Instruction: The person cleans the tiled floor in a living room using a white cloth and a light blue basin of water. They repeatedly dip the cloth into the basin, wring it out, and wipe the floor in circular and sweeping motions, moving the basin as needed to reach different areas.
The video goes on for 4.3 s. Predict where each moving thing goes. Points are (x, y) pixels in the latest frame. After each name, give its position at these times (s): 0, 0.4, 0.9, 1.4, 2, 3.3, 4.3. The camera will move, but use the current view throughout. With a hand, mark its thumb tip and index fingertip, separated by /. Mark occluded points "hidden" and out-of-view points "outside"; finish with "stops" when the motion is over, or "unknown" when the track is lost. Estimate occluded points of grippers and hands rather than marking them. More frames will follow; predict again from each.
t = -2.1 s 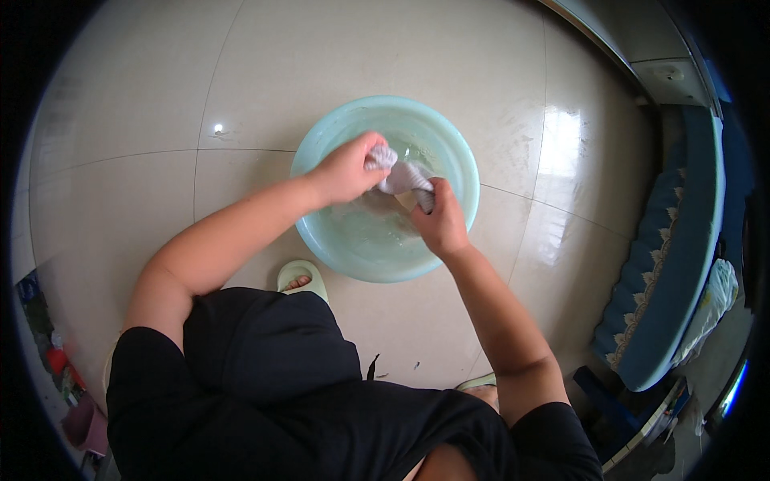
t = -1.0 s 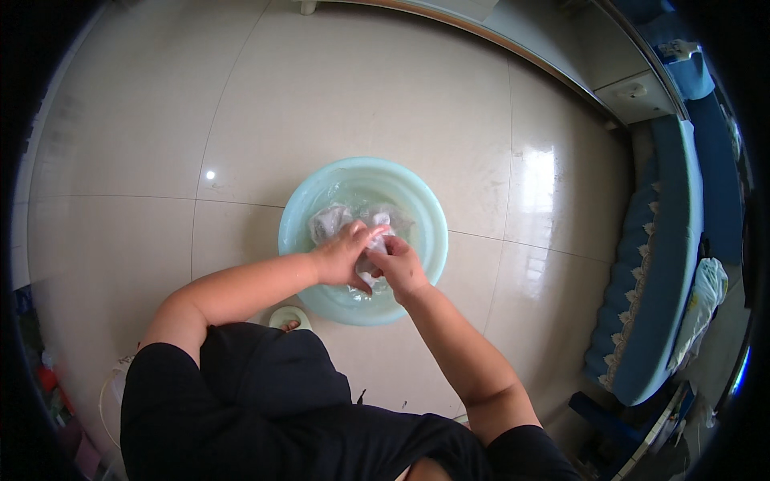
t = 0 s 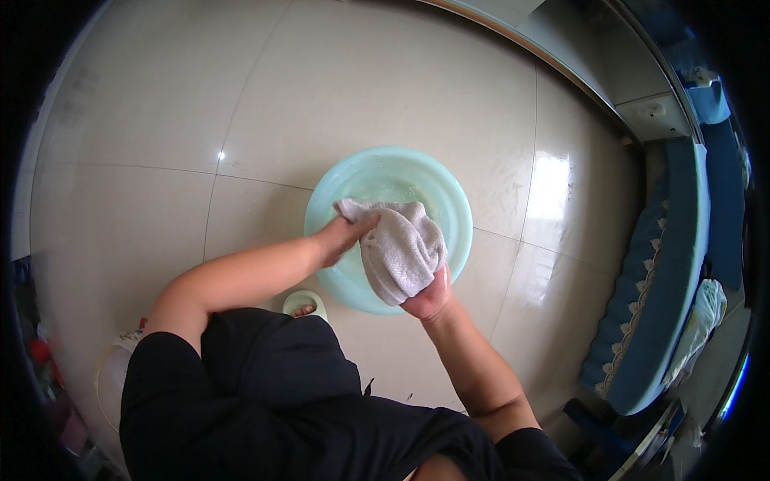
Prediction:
white cloth: (399, 250) (386, 247) (385, 243) (372, 229) (407, 252) (367, 253) (474, 341)
left hand: (380, 215)/(389, 213) (382, 221)/(393, 205) (384, 226)/(392, 220) (390, 209)/(406, 228) (403, 264)/(413, 242) (399, 244)/(390, 249) (474, 314)/(493, 298)
right hand: (423, 229)/(394, 216) (426, 243)/(381, 241) (425, 218)/(399, 226) (371, 250)/(381, 244) (433, 226)/(408, 220) (333, 286)/(333, 274) (502, 366)/(497, 368)

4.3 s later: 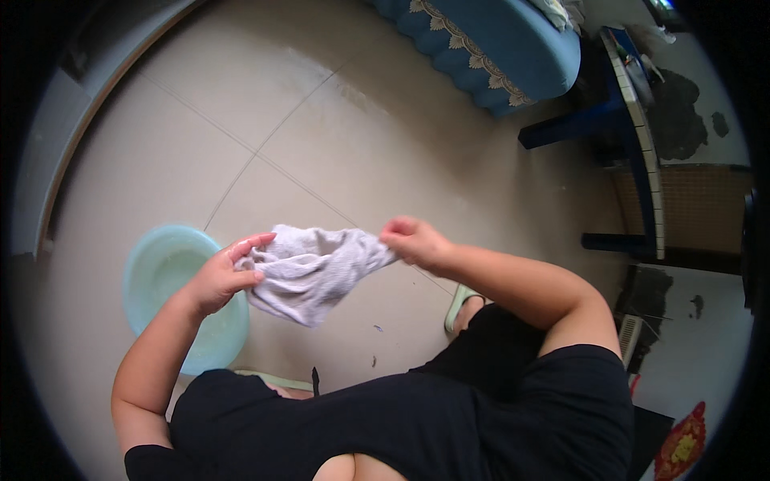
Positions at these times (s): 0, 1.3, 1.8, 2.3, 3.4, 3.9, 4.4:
white cloth: (313, 271) (470, 115) (523, 293) (494, 138) (363, 115) (399, 288) (409, 102)
left hand: (260, 274)/(272, 233) (426, 261)/(408, 253) (430, 260)/(416, 253) (363, 270)/(345, 261) (340, 296)/(297, 275) (338, 297)/(290, 287) (341, 292)/(287, 281)
right hand: (380, 237)/(382, 241) (462, 118)/(469, 106) (511, 291)/(522, 296) (478, 136)/(487, 124) (350, 130)/(360, 98) (419, 286)/(401, 288) (399, 101)/(417, 78)

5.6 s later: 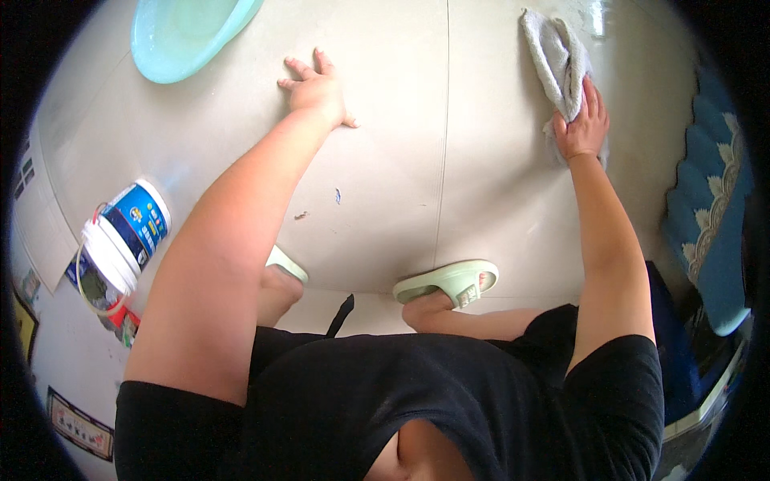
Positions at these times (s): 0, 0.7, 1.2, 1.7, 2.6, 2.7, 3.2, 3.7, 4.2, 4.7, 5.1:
white cloth: (562, 79) (372, 278) (498, 381) (509, 337) (390, 265) (365, 294) (583, 174) (411, 277) (602, 284) (509, 313) (593, 254)
right hand: (560, 112)/(578, 81) (375, 297)/(394, 264) (503, 388)/(506, 380) (507, 325)/(522, 336) (379, 285)/(363, 276) (362, 306)/(345, 286) (559, 171)/(585, 157) (404, 299)/(397, 288) (600, 282)/(613, 281) (530, 307)/(531, 287) (596, 239)/(618, 244)

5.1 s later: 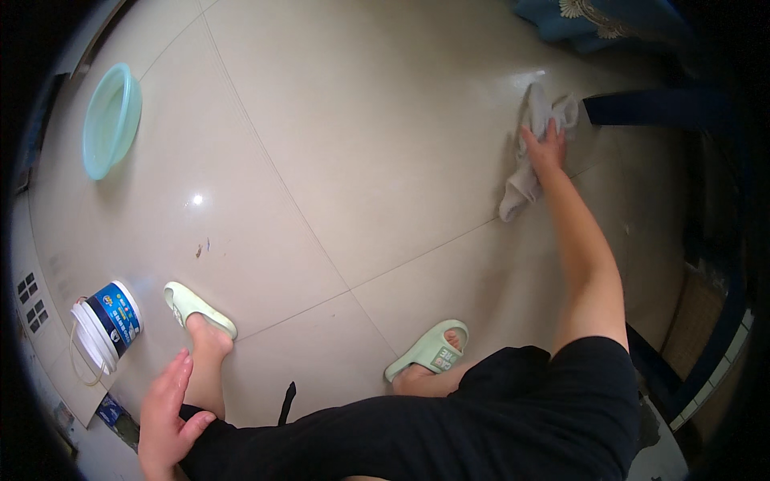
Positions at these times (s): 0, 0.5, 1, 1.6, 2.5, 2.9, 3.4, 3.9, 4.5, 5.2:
white cloth: (537, 147) (331, 235) (542, 213) (553, 234) (558, 225) (608, 234) (509, 388) (544, 246) (549, 343) (497, 174)
small white scrap: hidden hidden (647, 247) (635, 235) (551, 291) hidden hidden hidden hidden hidden
left hand: (218, 421)/(188, 361) (211, 400)/(191, 341) (218, 321)/(209, 282) (435, 297)/(440, 255) (474, 242)/(476, 254) (439, 250)/(436, 260) (451, 272)/(446, 277) (459, 276)/(454, 278) (402, 268)/(397, 271) (372, 284)/(373, 288)
right hand: (527, 132)/(555, 119) (330, 258)/(311, 245) (535, 217)/(551, 197) (621, 230)/(627, 229) (534, 224)/(547, 208) (617, 225)/(624, 218) (525, 379)/(528, 382) (518, 253)/(523, 241) (552, 343)/(566, 346) (471, 202)/(472, 169)

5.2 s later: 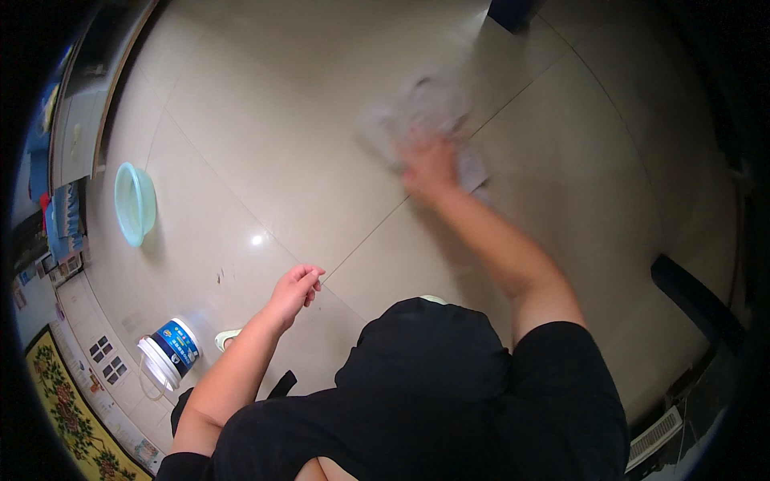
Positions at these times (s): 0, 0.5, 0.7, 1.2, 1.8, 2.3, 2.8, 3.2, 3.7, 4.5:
white cloth: (427, 135) (436, 229) (526, 182) (280, 177) (284, 255) (348, 296) (302, 279) (267, 228) (247, 282) (254, 272)
small white scrap: hidden hidden hidden (205, 390) (191, 370) (175, 325) (182, 318) (186, 318) (147, 254) hidden
left hand: (316, 271)/(324, 275) (236, 263)/(243, 272) (170, 295)/(177, 300) (197, 382)/(201, 379) (185, 360)/(189, 357) (170, 312)/(177, 310) (178, 307)/(185, 306) (182, 307)/(188, 306) (143, 251)/(147, 248) (176, 374)/(184, 364)
right hand: (411, 172)/(396, 142) (460, 233)/(458, 196) (528, 176)/(548, 155) (271, 191)/(262, 159) (279, 246)/(276, 219) (359, 335)/(346, 299) (304, 297)/(313, 256) (264, 232)/(251, 208) (260, 297)/(243, 294) (272, 290)/(253, 283)

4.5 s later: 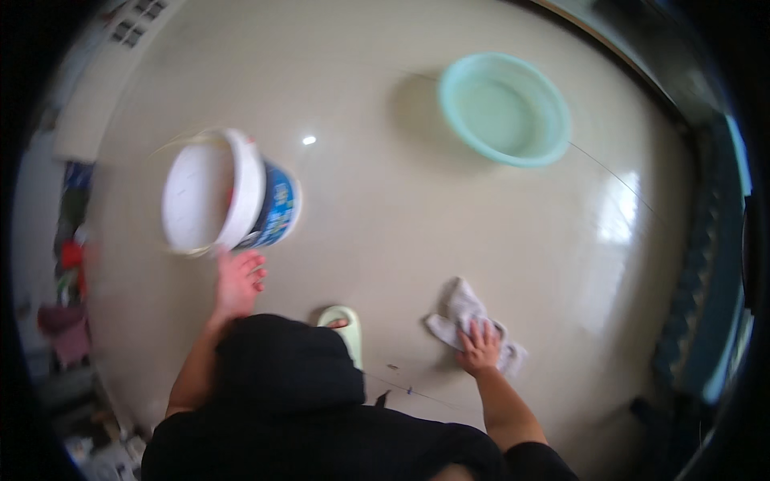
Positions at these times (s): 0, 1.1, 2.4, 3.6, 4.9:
white cloth: (473, 328) (474, 331) (474, 331) (471, 327) (547, 193)
light blue basin: (504, 109) (504, 109) (440, 96) (282, 118) (282, 118)
white bucket with blue label: (229, 196) (618, 338) (641, 382) stops
left hand: (219, 249)/(243, 252) (561, 303)/(553, 275) (398, 129)/(394, 128) (298, 178)/(300, 183) (408, 229)/(395, 201)
right hand: (463, 353)/(461, 332) (582, 386)/(582, 378) (511, 379)/(513, 371) (465, 352)/(457, 329) (547, 179)/(562, 176)

